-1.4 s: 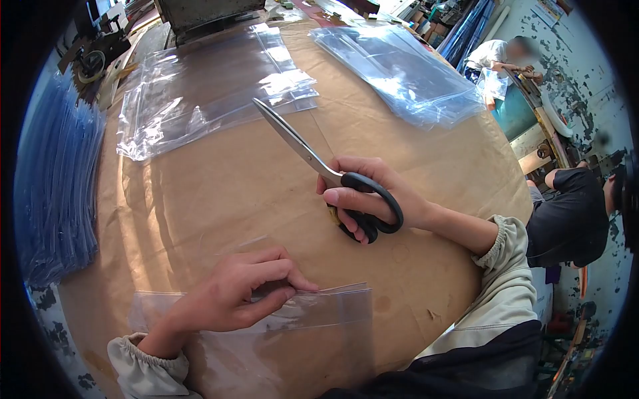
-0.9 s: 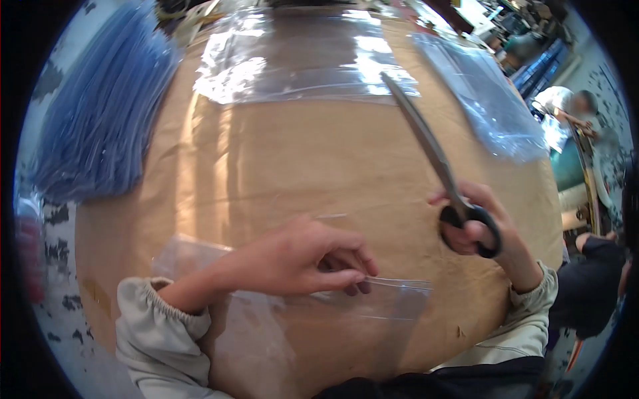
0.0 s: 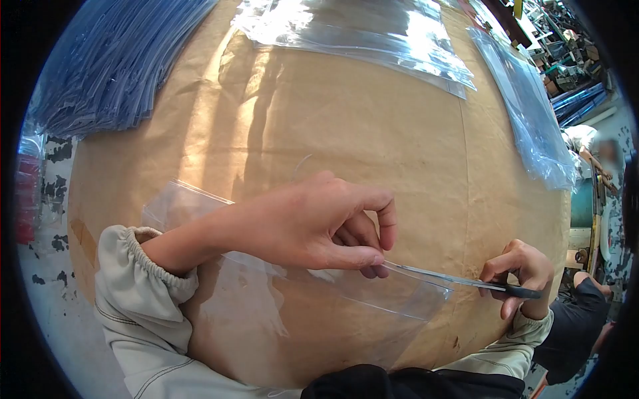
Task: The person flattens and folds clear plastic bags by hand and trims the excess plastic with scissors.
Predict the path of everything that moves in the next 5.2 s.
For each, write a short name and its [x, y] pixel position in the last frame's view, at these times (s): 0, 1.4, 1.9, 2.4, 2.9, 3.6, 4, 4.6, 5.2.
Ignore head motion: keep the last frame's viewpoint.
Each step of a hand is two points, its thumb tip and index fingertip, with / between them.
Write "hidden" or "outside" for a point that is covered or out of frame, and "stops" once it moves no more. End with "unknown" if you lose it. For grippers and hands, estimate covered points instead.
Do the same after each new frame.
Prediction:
black-handled scissors: [469, 282] [468, 280] [463, 285] [455, 286] [456, 281] [464, 281] [472, 278] [467, 281] [459, 279]
clear plastic bag: [300, 299] [299, 298] [299, 297] [298, 298] [291, 297] [288, 297] [285, 298] stops
left hand: [378, 263]/[377, 243] [343, 251]/[339, 248] [348, 253]/[344, 252] [348, 253]/[347, 254] [347, 249]/[342, 254] [346, 250]/[344, 255] [346, 255]/[352, 256] [344, 253]/[350, 252] [344, 247]/[344, 250]
right hand: [501, 323]/[485, 294] [486, 320]/[479, 292] [489, 330]/[469, 292] [477, 330]/[467, 295] [473, 324]/[471, 292] [482, 327]/[470, 288] [499, 329]/[484, 280] [492, 327]/[475, 292] [478, 327]/[469, 292]

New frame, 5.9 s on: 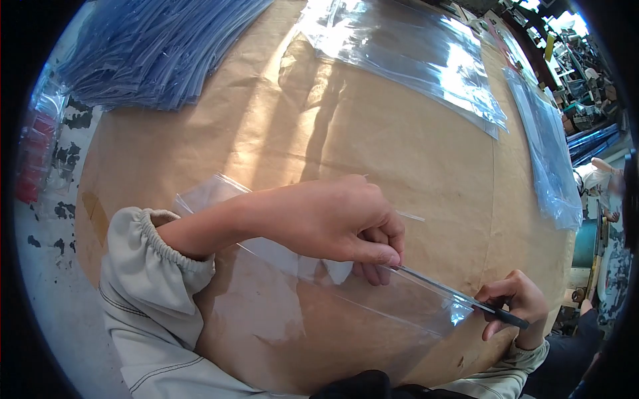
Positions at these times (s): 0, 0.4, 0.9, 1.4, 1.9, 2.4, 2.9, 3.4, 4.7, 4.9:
black-handled scissors: [470, 300] [470, 302] [501, 270] [515, 266] [490, 311] [474, 314] [472, 313] [491, 289] [491, 233] [491, 233]
clear plastic bag: [321, 304] [321, 306] [325, 308] [334, 332] [331, 325] [327, 317] [326, 315] [323, 316] [312, 351] [312, 351]
left hand: [396, 263]/[393, 264] [396, 268]/[395, 267] [398, 267]/[418, 244] [410, 308]/[413, 300] [408, 297]/[409, 288] [400, 284]/[419, 262] [400, 286]/[417, 261] [402, 280]/[417, 265] [329, 287]/[329, 273] [265, 284]/[267, 275]
right hand: [478, 343]/[476, 312] [477, 344]/[476, 312] [488, 335]/[493, 278] [516, 324]/[506, 271] [506, 347]/[497, 321] [481, 352]/[478, 321] [475, 352]/[475, 322] [492, 326]/[494, 296] [422, 331]/[448, 324] [429, 331]/[453, 321]

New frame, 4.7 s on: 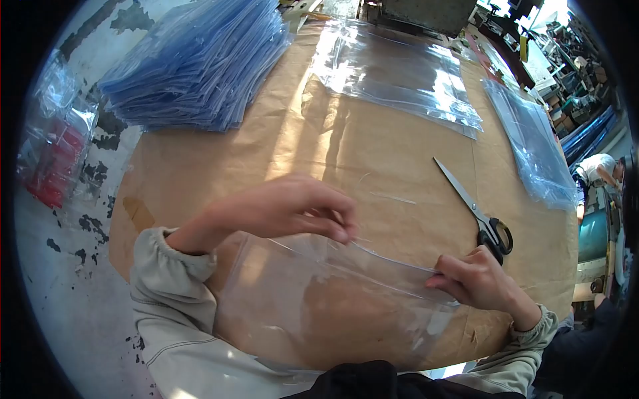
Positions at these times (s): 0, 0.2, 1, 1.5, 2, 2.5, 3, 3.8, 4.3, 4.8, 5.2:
black-handled scissors: [480, 216] [480, 216] [480, 216] [480, 216] [480, 216] [480, 216] [480, 216] [478, 213] [500, 224] [476, 287] [467, 285]
clear plastic bag: [334, 304] [335, 300] [344, 305] [348, 301] [344, 304] [334, 304] [352, 307] [348, 314] [339, 315] [329, 318] [327, 318]
left hand: [346, 240]/[345, 235] [301, 237]/[302, 233] [287, 218]/[292, 188] [317, 272]/[341, 259] [318, 273]/[329, 263] [254, 220]/[263, 174] [369, 265]/[378, 258] [374, 276]/[375, 267] [366, 275]/[367, 269] [369, 281]/[370, 277] [369, 283]/[370, 278]
right hand: [425, 289]/[447, 281] [432, 289]/[451, 280] [407, 278]/[408, 250] [409, 274]/[400, 269] [406, 273]/[399, 273] [402, 280]/[398, 269] [406, 288]/[399, 272] [500, 251]/[500, 215] [506, 268]/[487, 224] [494, 312]/[482, 291] [487, 311]/[473, 289]

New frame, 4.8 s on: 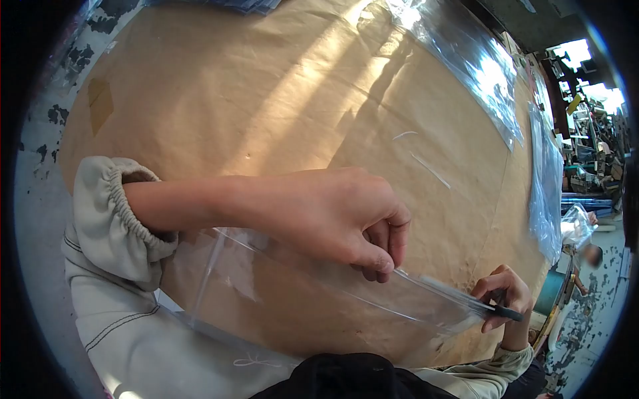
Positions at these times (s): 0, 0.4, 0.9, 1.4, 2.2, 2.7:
black-handled scissors: [475, 303] [466, 298] [461, 298] [494, 234] [488, 203] [488, 203]
left hand: [388, 269]/[386, 262] [389, 271]/[387, 263] [389, 265]/[386, 257] [394, 269]/[398, 259] [394, 260]/[396, 246] [371, 275]/[369, 265]
right hand: [480, 333]/[471, 306] [471, 329]/[464, 301] [464, 334]/[463, 302] [481, 272]/[501, 239] [408, 267]/[417, 265] [420, 282]/[425, 283]

